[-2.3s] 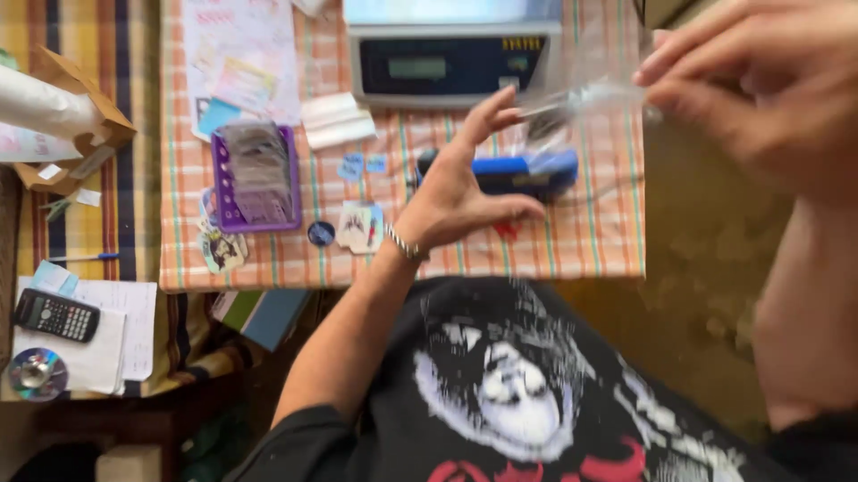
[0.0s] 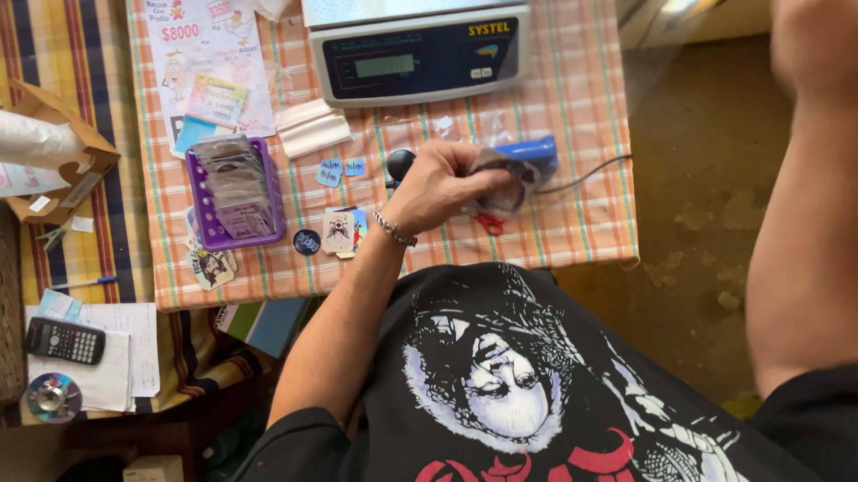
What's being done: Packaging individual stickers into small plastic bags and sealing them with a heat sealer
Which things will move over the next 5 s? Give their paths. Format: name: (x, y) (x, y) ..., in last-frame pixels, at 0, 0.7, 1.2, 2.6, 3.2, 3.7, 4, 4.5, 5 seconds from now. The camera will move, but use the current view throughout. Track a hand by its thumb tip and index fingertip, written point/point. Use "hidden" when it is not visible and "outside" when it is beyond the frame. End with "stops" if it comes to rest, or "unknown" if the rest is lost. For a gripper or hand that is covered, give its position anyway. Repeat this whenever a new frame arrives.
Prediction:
dark holographic DIOS sticker: (504, 181) (461, 196) (444, 190) (302, 206) (410, 236) (473, 197) (475, 188) stops
small clear plastic bag: (507, 181) (470, 208) (455, 210) (303, 200) (411, 235) (474, 192) (475, 184) (480, 182) (482, 184)
left hand: (524, 186)/(509, 198) (455, 197)/(452, 199) (440, 204)/(441, 208) (303, 208)/(301, 232) (403, 237)/(411, 243) (468, 201)/(477, 215) (470, 192)/(478, 196) (475, 188)/(487, 197) (475, 188)/(488, 197)
right hand: (706, 170)/(725, 52) (490, 220)/(463, 198) (464, 220)/(477, 226) (453, 118)/(454, 96) (440, 91)/(440, 77) (452, 27)/(451, 5) (409, 154)/(392, 152) (417, 171)/(402, 165) (413, 167)/(400, 160)

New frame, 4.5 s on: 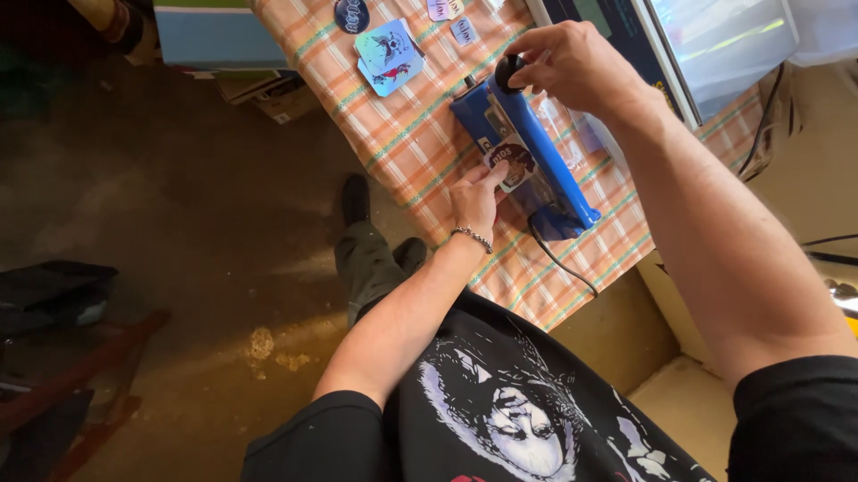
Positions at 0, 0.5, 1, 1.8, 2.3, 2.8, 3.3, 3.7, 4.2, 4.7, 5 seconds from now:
dark holographic DIOS sticker: (509, 163) (507, 167) (509, 165) (445, 221) (361, 217) (369, 189) (386, 174) (445, 182) (450, 217) (385, 118) (475, 114)
small clear plastic bag: (513, 163) (512, 167) (515, 168) (445, 221) (364, 215) (369, 186) (386, 172) (445, 181) (448, 217) (385, 118) (475, 114)
clear plastic offcut: hidden hidden hidden hidden (572, 145) (578, 160) (603, 166) (600, 141) stops
left hand: (505, 162)/(502, 179) (503, 163)/(502, 180) (500, 151)/(501, 160) (430, 226)/(435, 230) (341, 224)/(348, 229) (350, 192)/(352, 198) (365, 176)/(369, 186) (420, 180)/(421, 189) (436, 213)/(428, 213) (388, 133)/(388, 142) (468, 128)/(470, 136)
right hand: (511, 80)/(507, 61) (504, 79)/(502, 62) (501, 78)/(500, 64) (504, 74)/(501, 61) (549, 89)/(537, 67) (548, 141)/(548, 145) (616, 136)/(617, 122) (497, 209)/(493, 156) (481, 209)/(476, 196) (566, 26)/(559, 19) (505, 62)/(502, 38)

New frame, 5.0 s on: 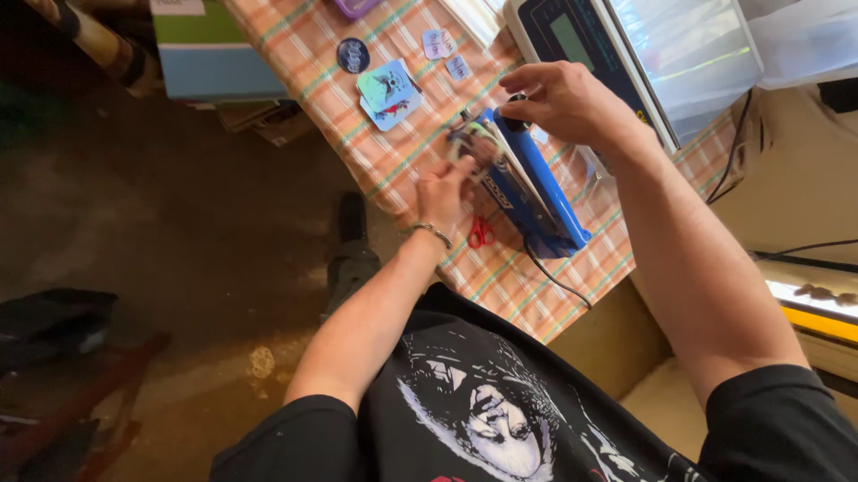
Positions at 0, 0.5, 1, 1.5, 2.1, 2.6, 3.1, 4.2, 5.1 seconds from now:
dark holographic DIOS sticker: (475, 147) (506, 184) (504, 184) (504, 184) (480, 207) (428, 232) (423, 220) (431, 170) outside
small clear plastic bag: (475, 147) (506, 184) (504, 184) (504, 184) (480, 207) (428, 232) (423, 220) (431, 170) outside
clear plastic offcut: hidden hidden hidden hidden hidden hidden (587, 115) (483, 96) (483, 96)
left hand: (468, 161)/(470, 168) (497, 188)/(492, 202) (497, 187)/(496, 198) (497, 187)/(493, 201) (476, 220)/(474, 227) (427, 240)/(426, 252) (421, 227)/(418, 241) (418, 167)/(413, 165) outside
right hand: (504, 108)/(500, 85) (508, 129)/(503, 103) (499, 129)/(491, 113) (496, 125)/(489, 108) (497, 123)/(491, 106) (532, 132)/(529, 143) (593, 112)/(591, 114) (513, 156)/(516, 131) (499, 246)/(493, 250)

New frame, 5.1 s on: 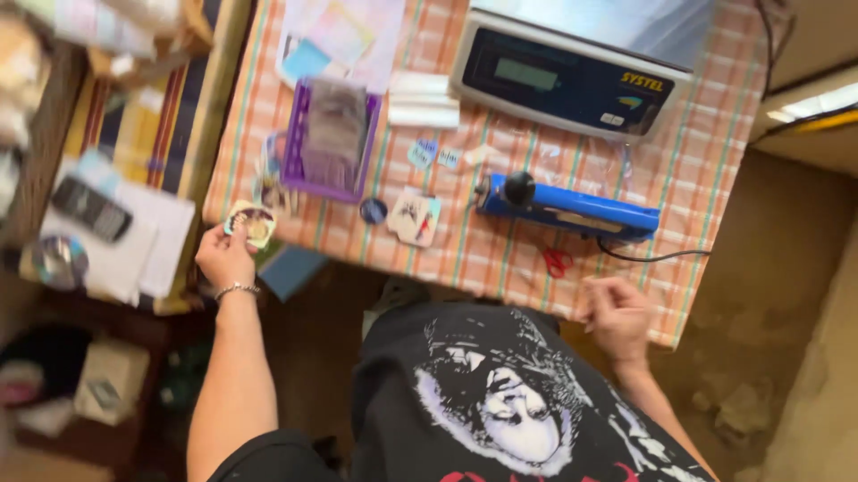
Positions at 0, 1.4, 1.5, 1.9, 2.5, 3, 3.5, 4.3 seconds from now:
dark holographic DIOS sticker: (251, 225) (281, 195) stops
small clear plastic bag: (251, 225) (281, 195) stops
small clear plastic bag: hidden (628, 226) (612, 234) (546, 253) (518, 246) (547, 230) (536, 206) (578, 235)
holographic picture sticker: (410, 214) (410, 214) (410, 214) (410, 214) (410, 214) (406, 207) (478, 170) (580, 202)
left hand: (237, 221)/(225, 221) (608, 223)/(608, 221) (573, 231)/(578, 227) (484, 248)/(487, 250) (454, 249)/(454, 254) (409, 220)/(396, 204) (444, 174)/(446, 174) (573, 182)/(580, 179)
right hand: (583, 276)/(580, 283) (659, 250)/(685, 257) (636, 263)/(663, 250) (604, 245)/(611, 243) (594, 234)/(590, 216) (577, 269)/(582, 247) (594, 242)/(574, 245) (592, 211)/(584, 213)

